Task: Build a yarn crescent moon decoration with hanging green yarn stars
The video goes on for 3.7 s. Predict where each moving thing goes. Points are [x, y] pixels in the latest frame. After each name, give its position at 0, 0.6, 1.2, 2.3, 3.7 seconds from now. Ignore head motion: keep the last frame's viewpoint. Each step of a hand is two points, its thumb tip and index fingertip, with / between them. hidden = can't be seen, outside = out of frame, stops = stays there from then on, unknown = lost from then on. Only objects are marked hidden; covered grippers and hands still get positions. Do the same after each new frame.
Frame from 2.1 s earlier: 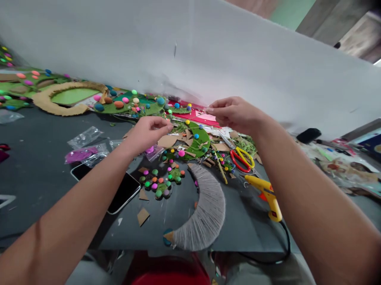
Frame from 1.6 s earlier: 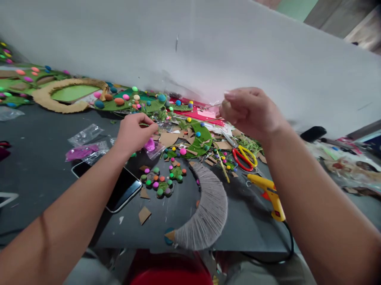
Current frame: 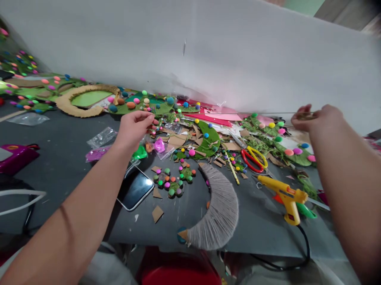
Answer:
long green yarn strand: [238, 113] [182, 118] [227, 116] [191, 110] [170, 123]
left hand: [158, 117]/[156, 117] [176, 122]/[175, 122] [163, 118]/[163, 119] [158, 100]/[158, 102] [168, 119]/[186, 103]
right hand: [314, 83]/[306, 94] [188, 118]/[195, 124] [289, 82]/[281, 94] [220, 122]/[237, 125] [218, 122]/[226, 128]

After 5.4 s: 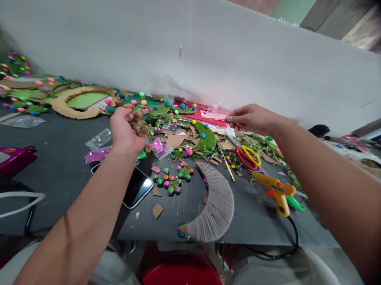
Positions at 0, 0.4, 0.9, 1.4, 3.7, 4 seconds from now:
long green yarn strand: [142, 128] [143, 125] [161, 141] [123, 162] [89, 180] [90, 180]
red and yellow scissors: [246, 156] [246, 156] [246, 156] [246, 156] [243, 136] [217, 158]
left hand: [131, 109]/[123, 118] [140, 109]/[129, 117] [178, 111]/[183, 126] [139, 121]/[139, 151] [163, 158]/[166, 160] [163, 160]/[167, 149]
right hand: [225, 119]/[228, 123] [244, 121]/[244, 121] [173, 147]/[176, 141] [162, 190]/[170, 176] [242, 141]/[247, 129] [217, 165]/[227, 154]

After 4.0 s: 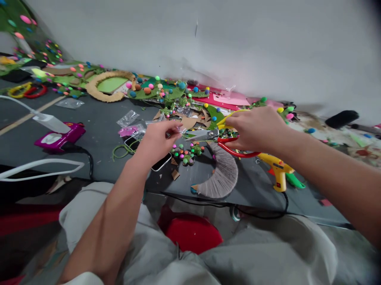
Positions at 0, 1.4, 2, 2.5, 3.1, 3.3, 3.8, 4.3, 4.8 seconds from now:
grey yarn-wrapped crescent: [226, 173] [226, 173] [226, 173] [227, 171] [230, 157] [231, 149] stops
short green yarn piece: hidden [218, 128] [200, 133] [242, 167] [237, 151] [239, 142] [232, 160] [217, 168] [218, 168]
red and yellow scissors: [226, 135] [257, 134] stops
left hand: [181, 135]/[184, 126] [186, 143]/[188, 144] [193, 134]/[196, 133] [214, 201]/[208, 175] [219, 180]/[214, 166] [223, 170]/[217, 158] [223, 167]/[226, 151] [207, 168]/[208, 172] [215, 171]/[214, 164]
right hand: [225, 141]/[236, 132] [238, 121]/[243, 121] [206, 137]/[203, 138] [243, 166]/[242, 171] [238, 152]/[238, 157] [239, 142]/[237, 147] [236, 160]/[232, 161] [229, 172]/[226, 173] [228, 169]/[223, 167]

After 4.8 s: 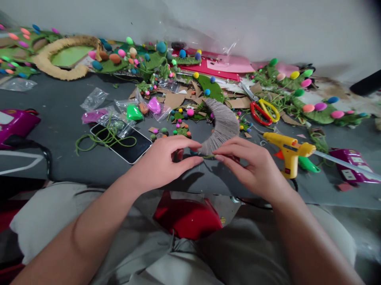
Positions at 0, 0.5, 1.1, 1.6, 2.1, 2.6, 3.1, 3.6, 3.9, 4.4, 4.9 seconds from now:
short green yarn piece: [208, 157] [207, 150] [209, 150] [207, 145] [207, 141] [197, 149] [199, 145] [199, 148] [198, 146] [199, 144] [204, 150]
left hand: [203, 161]/[203, 152] [208, 153]/[208, 153] [209, 149]/[210, 148] [206, 143]/[206, 140] [204, 140]/[205, 137] [202, 138]/[197, 141] [206, 152]/[202, 144] [200, 140]/[196, 141] [196, 135]/[192, 136] [192, 132]/[193, 128] [204, 151]/[201, 149]
right hand: [221, 158]/[214, 156] [210, 156]/[205, 153] [202, 156]/[202, 159] [204, 152]/[203, 151] [210, 146]/[202, 150] [197, 161]/[194, 162] [200, 158]/[196, 160] [201, 157]/[197, 159] [202, 157]/[198, 160] [205, 154]/[201, 157] [206, 157]/[203, 163]

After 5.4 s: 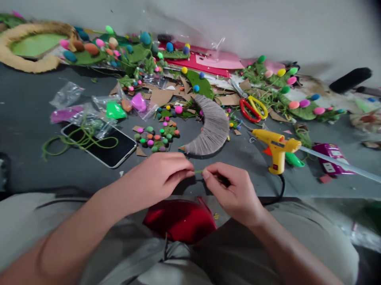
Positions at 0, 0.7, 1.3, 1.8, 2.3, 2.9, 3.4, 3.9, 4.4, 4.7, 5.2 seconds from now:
short green yarn piece: [198, 172] [204, 166] stops
yellow hot glue gun: [277, 146] [279, 146] [245, 149] [242, 150] [239, 153] [239, 149] [239, 146] [242, 142] [258, 133] [275, 138] [276, 142]
left hand: [193, 172]/[194, 178] [177, 163]/[189, 168] [176, 167]/[187, 168] [177, 165]/[186, 166] [176, 166]/[186, 167] [176, 165]/[186, 166] [175, 165]/[186, 167] [175, 165]/[185, 168] [176, 165]/[186, 167] [176, 164]/[185, 168] [184, 161]/[186, 166]
right hand: [204, 174]/[202, 181] [266, 157]/[277, 159] [233, 163]/[231, 162] [231, 165]/[230, 167] [229, 168]/[228, 164] [229, 164]/[232, 169] [228, 159]/[232, 168] [230, 156]/[241, 168] [243, 143]/[247, 142] [263, 149]/[266, 154] [272, 161]/[283, 167]

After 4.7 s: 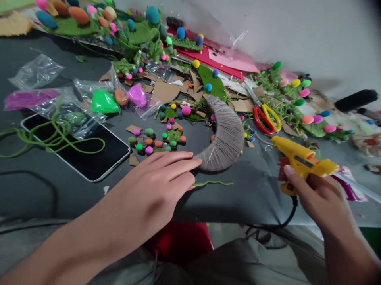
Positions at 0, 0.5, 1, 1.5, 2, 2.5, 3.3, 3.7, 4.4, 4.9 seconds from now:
short green yarn piece: [213, 183] [213, 183] [214, 198] [209, 184] [216, 159] [216, 161] [215, 160] [211, 160] [209, 160] [209, 177]
left hand: [181, 185]/[192, 188] [193, 182]/[193, 186] [200, 196]/[200, 202] [205, 185]/[194, 190] [222, 144]/[216, 153] [231, 149]/[216, 152] [224, 146]/[212, 149] [221, 148]/[211, 150] [218, 148]/[205, 141] [221, 148]/[206, 141]
right hand: [282, 169]/[282, 174] [289, 183]/[301, 191] [204, 209]/[201, 198] [211, 193]/[213, 207] [220, 176]/[219, 180] [213, 171]/[217, 172] [213, 173]/[219, 189] [208, 175]/[213, 191] [202, 175]/[209, 189] [214, 178]/[215, 161]

